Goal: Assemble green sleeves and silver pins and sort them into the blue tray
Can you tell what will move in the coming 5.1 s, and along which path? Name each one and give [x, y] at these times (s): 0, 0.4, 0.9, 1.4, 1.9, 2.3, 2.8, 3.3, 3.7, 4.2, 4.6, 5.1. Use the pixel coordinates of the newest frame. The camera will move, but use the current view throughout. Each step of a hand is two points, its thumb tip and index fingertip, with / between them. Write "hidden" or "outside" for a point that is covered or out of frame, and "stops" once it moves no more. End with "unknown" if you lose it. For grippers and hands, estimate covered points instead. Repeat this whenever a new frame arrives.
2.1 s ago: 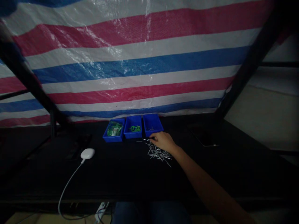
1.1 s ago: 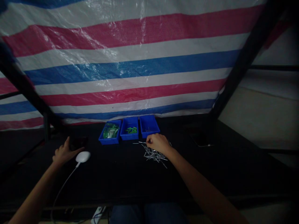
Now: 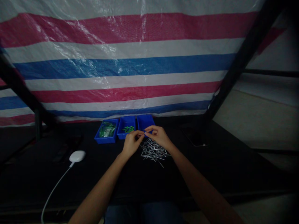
silver pin: hidden hidden hidden hidden hidden hidden hidden [138, 141] [141, 140] [145, 132] [146, 134] [142, 130]
left hand: [144, 136]/[145, 135] [146, 136]/[144, 134] [144, 134]/[142, 133] [143, 132]/[141, 131] [145, 134]/[146, 136] [146, 135]/[146, 135] [144, 137]/[144, 138] [135, 143]/[137, 142] [139, 141]/[139, 141] [144, 135]/[144, 135] [146, 138]/[146, 137] [141, 132]/[140, 130]
right hand: [146, 134]/[145, 131] [145, 135]/[144, 129] [145, 134]/[144, 133] [145, 133]/[144, 132] [146, 133]/[143, 130] [146, 132]/[144, 127] [148, 130]/[147, 127] [150, 129]/[150, 124] [150, 129]/[149, 126] [148, 128]/[147, 129] [147, 129]/[146, 129] [146, 132]/[144, 131]

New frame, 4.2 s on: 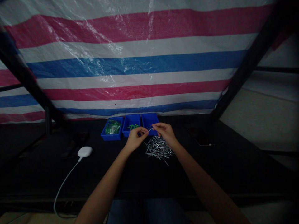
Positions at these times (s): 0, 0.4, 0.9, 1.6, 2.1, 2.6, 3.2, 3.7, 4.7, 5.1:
left hand: [149, 133]/[148, 132] [151, 136]/[151, 135] [146, 129]/[145, 127] [146, 129]/[147, 128] [152, 134]/[149, 130] [154, 136]/[149, 133] [149, 131]/[146, 129] [140, 139]/[142, 138] [147, 135]/[148, 136] [140, 128]/[138, 130]
right hand: [153, 126]/[152, 126] [152, 127]/[151, 127] [151, 130]/[149, 128] [147, 135]/[147, 134] [151, 130]/[149, 128] [154, 127]/[152, 124] [153, 128]/[153, 127] [154, 129]/[153, 128] [149, 133]/[147, 134] [151, 130]/[151, 132]

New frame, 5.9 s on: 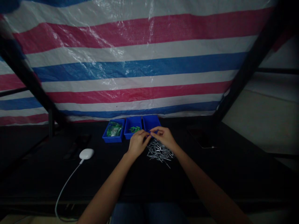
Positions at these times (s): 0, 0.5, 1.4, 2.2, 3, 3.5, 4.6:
left hand: [151, 137]/[151, 137] [150, 135]/[150, 135] [149, 131]/[150, 131] [153, 136]/[149, 134] [150, 134]/[147, 132] [146, 130]/[144, 128] [150, 139]/[152, 138]
right hand: [151, 133]/[150, 131] [151, 134]/[150, 132] [149, 137]/[150, 136] [152, 132]/[151, 128] [151, 136]/[150, 134] [152, 133]/[152, 132] [158, 140]/[155, 139]

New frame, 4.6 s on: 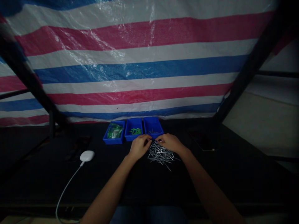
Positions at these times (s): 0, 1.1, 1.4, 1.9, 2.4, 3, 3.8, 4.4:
silver pin: hidden hidden hidden [155, 145] [155, 145] [153, 137] [154, 134] [149, 138]
left hand: [151, 141]/[152, 140] [152, 147]/[156, 146] [152, 147]/[156, 145] [152, 148]/[155, 146] [154, 146]/[156, 147] [153, 136]/[153, 138] [154, 138]/[153, 139] [150, 134]/[149, 134]
right hand: [159, 142]/[156, 141] [162, 144]/[161, 144] [161, 147]/[160, 147] [160, 148]/[158, 147] [159, 146]/[158, 146] [153, 140]/[153, 141] [156, 131]/[155, 133] [149, 145]/[150, 145]

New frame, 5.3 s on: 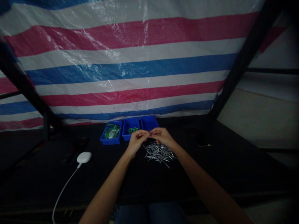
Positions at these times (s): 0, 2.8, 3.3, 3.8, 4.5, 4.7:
left hand: [150, 134]/[150, 135] [150, 143]/[153, 141] [150, 142]/[152, 140] [151, 142]/[152, 140] stops

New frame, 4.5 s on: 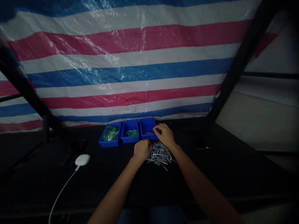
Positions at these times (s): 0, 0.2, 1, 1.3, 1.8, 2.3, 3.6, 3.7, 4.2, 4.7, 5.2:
silver pin: hidden hidden [153, 146] [155, 136] [148, 132] [146, 133] [148, 133] [148, 132] [147, 134] [147, 134] hidden
left hand: [150, 145]/[150, 145] [151, 145]/[151, 145] [152, 146]/[152, 147] [152, 139]/[152, 140] [148, 134]/[148, 136] [144, 132]/[143, 132] [150, 137]/[148, 135] [151, 137]/[147, 136] [147, 139]/[147, 137] [146, 138]/[147, 137] [143, 149]/[148, 148]
right hand: [155, 129]/[154, 131] [154, 129]/[153, 131] [155, 129]/[154, 131] [156, 127]/[154, 129] [152, 131]/[149, 131] [149, 132]/[148, 134] [149, 133]/[147, 130] [150, 132]/[147, 128] [149, 132]/[148, 131] [150, 132]/[149, 132] [154, 129]/[153, 128]

